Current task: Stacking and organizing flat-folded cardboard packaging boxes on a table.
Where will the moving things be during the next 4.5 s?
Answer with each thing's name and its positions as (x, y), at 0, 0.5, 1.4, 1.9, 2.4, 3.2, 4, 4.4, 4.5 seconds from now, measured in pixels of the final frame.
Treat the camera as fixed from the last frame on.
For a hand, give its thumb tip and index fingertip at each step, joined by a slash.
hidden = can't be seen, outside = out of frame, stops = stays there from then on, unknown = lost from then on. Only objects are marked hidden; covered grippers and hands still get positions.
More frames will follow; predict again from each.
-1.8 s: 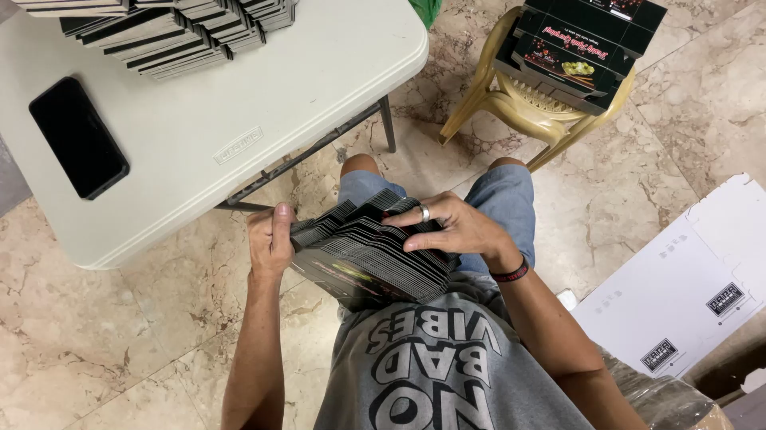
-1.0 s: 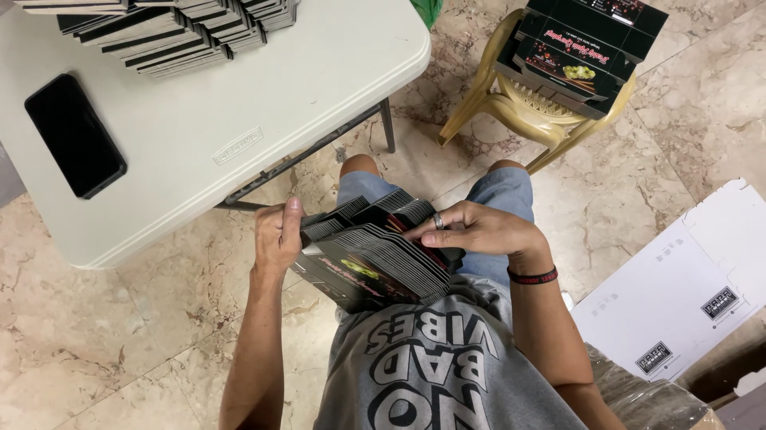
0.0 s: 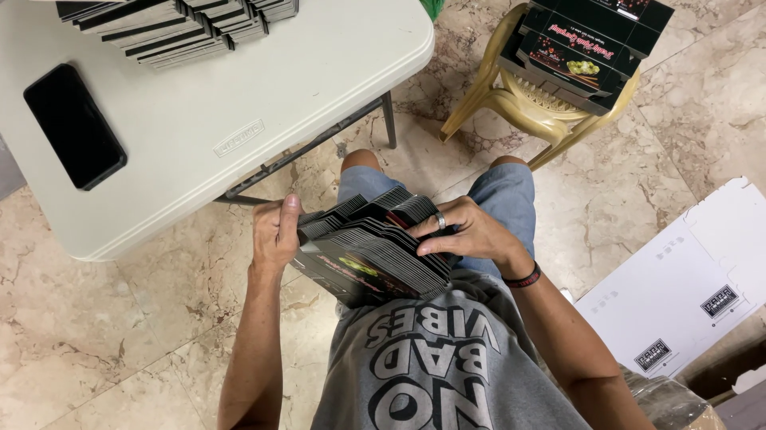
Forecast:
bundle of flat black printed cartons: (371, 247) (370, 246) (371, 243) (368, 242) (368, 241) (368, 242) (360, 250) (361, 231) (358, 223)
left hand: (290, 201)/(302, 226) (291, 201)/(301, 228) (291, 200)/(297, 231) (294, 200)/(300, 232) (293, 199)/(298, 232) (291, 200)/(294, 233) (311, 199)/(321, 215) (319, 213)/(313, 178) (324, 215)/(316, 177)
right hand: (418, 252)/(410, 237) (419, 243)/(410, 233) (409, 252)/(401, 208) (411, 227)/(397, 215) (401, 260)/(389, 214) (402, 253)/(390, 216) (380, 264)/(398, 238) (360, 327)/(355, 320) (369, 325)/(365, 314)

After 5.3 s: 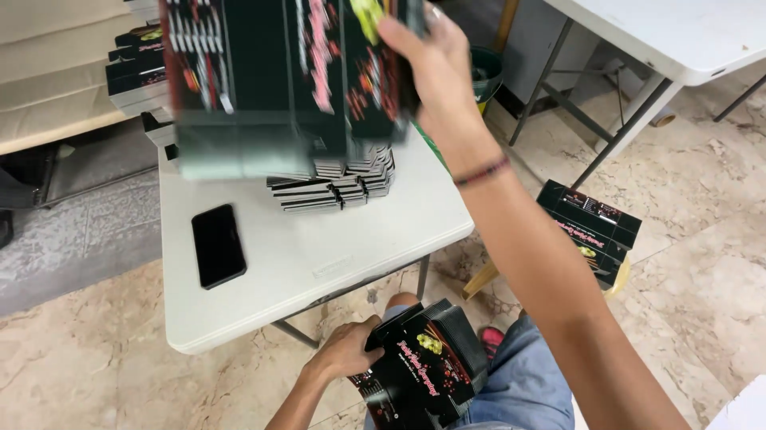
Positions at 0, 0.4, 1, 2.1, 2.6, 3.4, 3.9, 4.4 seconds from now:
bundle of flat black printed cartons: (419, 364) (398, 344) (359, 207) (426, 205) (574, 255) (589, 218) (586, 225) (588, 225)
bundle of flat black printed cartons: (287, 72) (305, 82) stops
left hand: (383, 351)/(382, 332) (343, 349)/(344, 327) (329, 250)/(303, 219) (380, 267)/(337, 238) (562, 213)/(572, 213) (553, 188)/(537, 176) (528, 210)/(530, 206) (532, 210)/(529, 213)
right hand: (380, 25)/(384, 13) (460, 126)/(446, 132) (421, 217)/(427, 185) (510, 179)/(518, 168) (585, 302)/(576, 316) (649, 257)/(662, 252) (634, 261)/(648, 240) (632, 255)/(634, 256)

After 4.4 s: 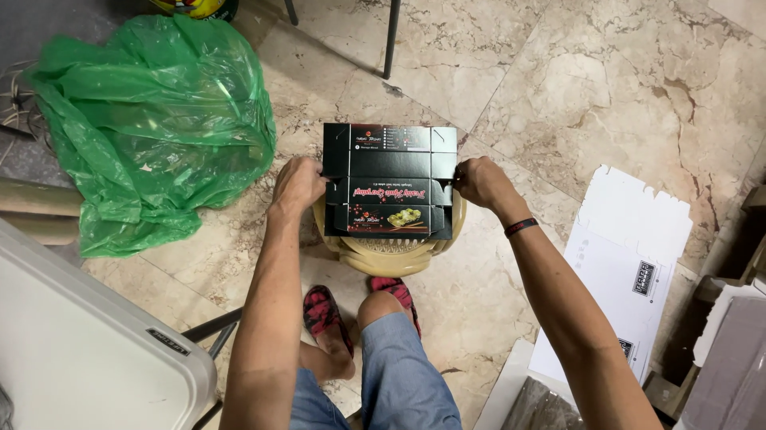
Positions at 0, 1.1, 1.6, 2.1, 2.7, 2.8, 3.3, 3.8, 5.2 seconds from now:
bundle of flat black printed cartons: (390, 182) (361, 267) stops
left hand: (323, 183)/(324, 185) outside outside unknown
right hand: (453, 185)/(457, 181) (403, 332)/(405, 322) outside unknown

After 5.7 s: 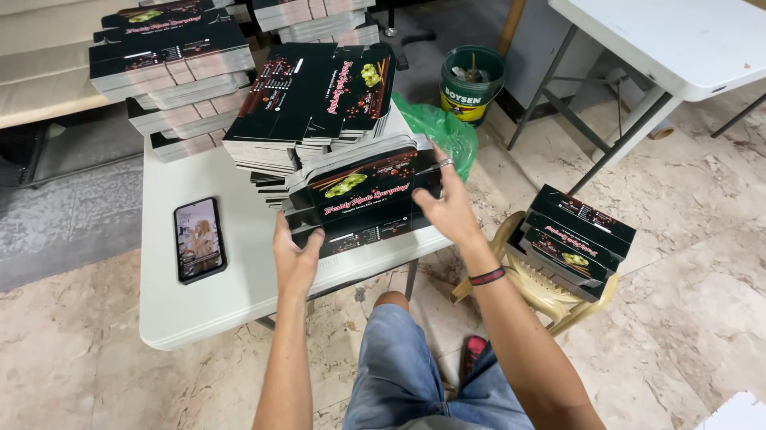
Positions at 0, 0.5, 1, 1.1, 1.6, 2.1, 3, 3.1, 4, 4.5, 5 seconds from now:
bundle of flat black printed cartons: (365, 199) (360, 197) (357, 203) (359, 205) (367, 221) (396, 283) (414, 349) (410, 338) (349, 202) (354, 199) (363, 186)
left hand: (325, 229)/(306, 205) (324, 239)/(304, 220) (335, 229)/(297, 213) (340, 234)/(293, 220) (350, 240)/(312, 233) (280, 360)/(285, 271) (384, 334)/(370, 332) (375, 328)/(362, 326) (309, 219)/(288, 182) (320, 226)/(306, 198) (351, 234)/(312, 205)
right hand: (419, 193)/(426, 146) (422, 195)/(431, 142) (569, 174)/(540, 133) (550, 162)/(474, 173) (353, 229)/(367, 191) (434, 271)/(467, 259) (465, 330)/(470, 320) (453, 344)/(464, 308) (387, 180)/(383, 135) (383, 188)/(386, 155) (378, 179)/(408, 161)

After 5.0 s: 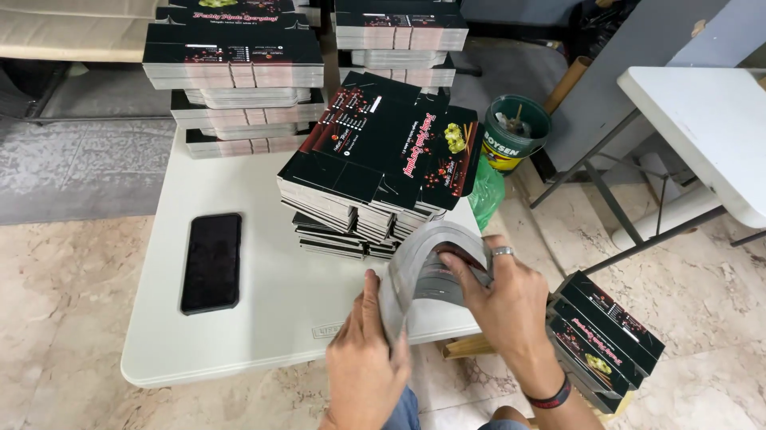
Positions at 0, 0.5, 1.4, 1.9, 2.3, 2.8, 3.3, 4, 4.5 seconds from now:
bundle of flat black printed cartons: (429, 265) (416, 280) (415, 302) (427, 402) outside outside outside outside outside
left hand: (403, 320)/(367, 275) (371, 287)/(365, 259) (374, 306)/(365, 276) (394, 389)/(378, 393) outside outside/(364, 398) (421, 400)/(407, 426) (424, 407)/(411, 420) (386, 424)/(391, 424)
right hand: (446, 260)/(483, 248) (459, 283)/(484, 260) (390, 310)/(393, 265) (489, 398)/(537, 422) outside/(524, 399) outside outside outside outside

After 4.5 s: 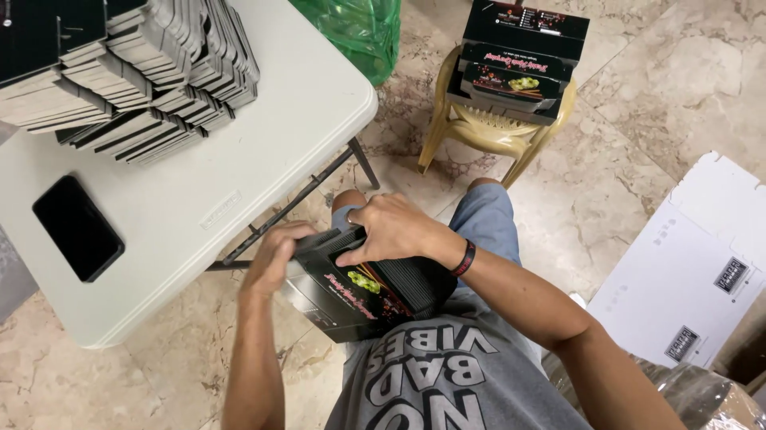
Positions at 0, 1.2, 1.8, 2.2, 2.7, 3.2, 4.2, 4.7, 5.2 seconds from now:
left hand: (291, 244)/(321, 242) (278, 232)/(301, 263) (279, 232)/(299, 261) (279, 232)/(299, 260) (285, 233)/(303, 261) stops
right hand: (341, 266)/(364, 236) (417, 281)/(402, 268) (411, 248)/(396, 246) (406, 273)/(388, 243) (414, 254)/(395, 248) (410, 273)/(391, 245) (406, 274)/(387, 246) (407, 285)/(387, 244) (401, 276)/(382, 243)

